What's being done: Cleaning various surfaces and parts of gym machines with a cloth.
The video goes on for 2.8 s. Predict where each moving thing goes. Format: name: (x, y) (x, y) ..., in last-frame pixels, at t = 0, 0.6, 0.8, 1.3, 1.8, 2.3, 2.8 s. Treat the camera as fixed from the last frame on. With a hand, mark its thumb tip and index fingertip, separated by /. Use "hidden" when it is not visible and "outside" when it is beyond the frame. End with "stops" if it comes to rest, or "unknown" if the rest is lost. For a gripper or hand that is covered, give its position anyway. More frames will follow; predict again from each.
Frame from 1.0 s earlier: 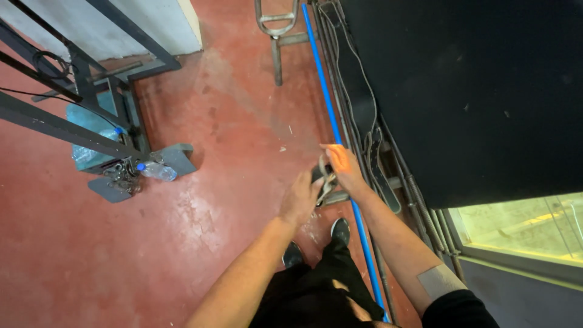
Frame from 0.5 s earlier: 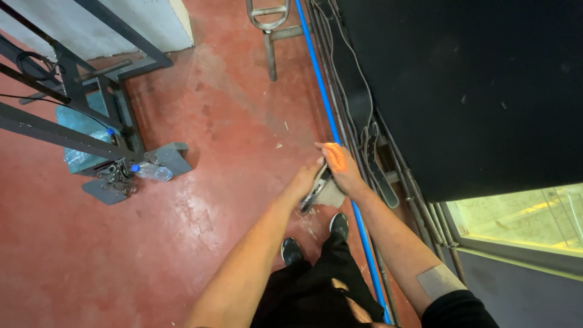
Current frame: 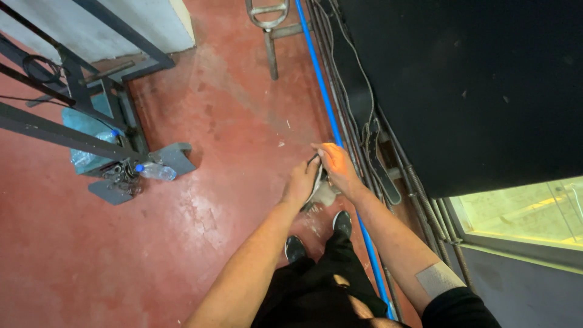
beige cleaning cloth with dark backing: (322, 189) (305, 176) (303, 159) (328, 121) (327, 144) (328, 150) (334, 162)
left hand: (314, 161)/(311, 170) (300, 177)/(296, 176) (295, 149)/(300, 143) (325, 174)/(305, 150) (324, 176)/(317, 163) (327, 177)/(321, 159) (331, 175)/(320, 160)
right hand: (320, 151)/(313, 148) (319, 150)/(312, 145) (322, 142)/(310, 143) (345, 124)/(347, 124) (332, 152)/(329, 135) (334, 167)/(333, 149) (326, 184)/(325, 168)

